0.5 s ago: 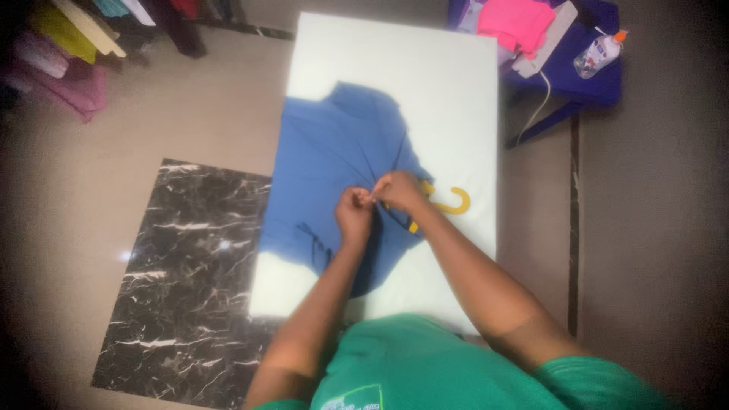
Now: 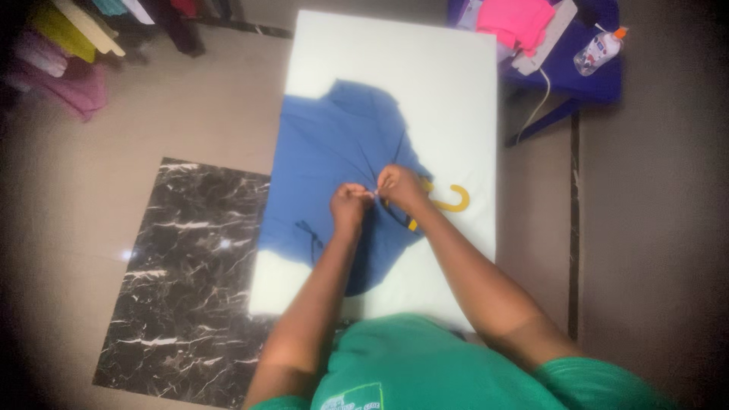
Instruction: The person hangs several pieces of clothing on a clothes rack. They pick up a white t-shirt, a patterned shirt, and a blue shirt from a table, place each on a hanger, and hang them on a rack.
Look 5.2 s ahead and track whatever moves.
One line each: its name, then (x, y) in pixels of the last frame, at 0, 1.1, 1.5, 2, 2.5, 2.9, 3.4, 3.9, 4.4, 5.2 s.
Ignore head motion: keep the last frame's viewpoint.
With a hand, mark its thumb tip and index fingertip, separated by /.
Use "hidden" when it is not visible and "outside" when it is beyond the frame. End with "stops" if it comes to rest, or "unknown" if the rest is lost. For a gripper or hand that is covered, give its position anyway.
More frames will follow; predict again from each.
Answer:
blue polo shirt with yellow hanger: (337, 173) (341, 170) (337, 171) (337, 173) (168, 181) (22, 183) outside outside outside outside
left hand: (368, 194)/(363, 190) (373, 205)/(371, 184) (346, 211)/(343, 187) (221, 227)/(219, 210) (81, 241)/(79, 226) outside outside outside outside outside
right hand: (381, 191)/(381, 186) (415, 199)/(420, 201) (406, 210)/(422, 222) (403, 186)/(416, 190) (174, 135)/(180, 126) (28, 124)/(26, 109) outside outside outside outside

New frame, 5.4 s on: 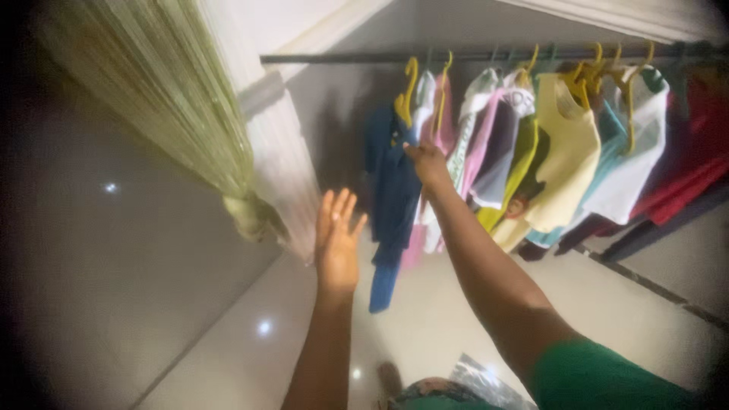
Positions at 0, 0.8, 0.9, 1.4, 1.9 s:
blue polo shirt with yellow hanger: (392, 188) (391, 153) stops
left hand: (334, 218)/(331, 193) (343, 178)/(343, 163) (346, 177)/(348, 164) (364, 193)/(387, 183) (446, 221)/(468, 219)
right hand: (406, 147)/(411, 157) (413, 120)/(394, 127) (408, 146)/(405, 131) (583, 260)/(551, 233) (698, 372)/(654, 318)

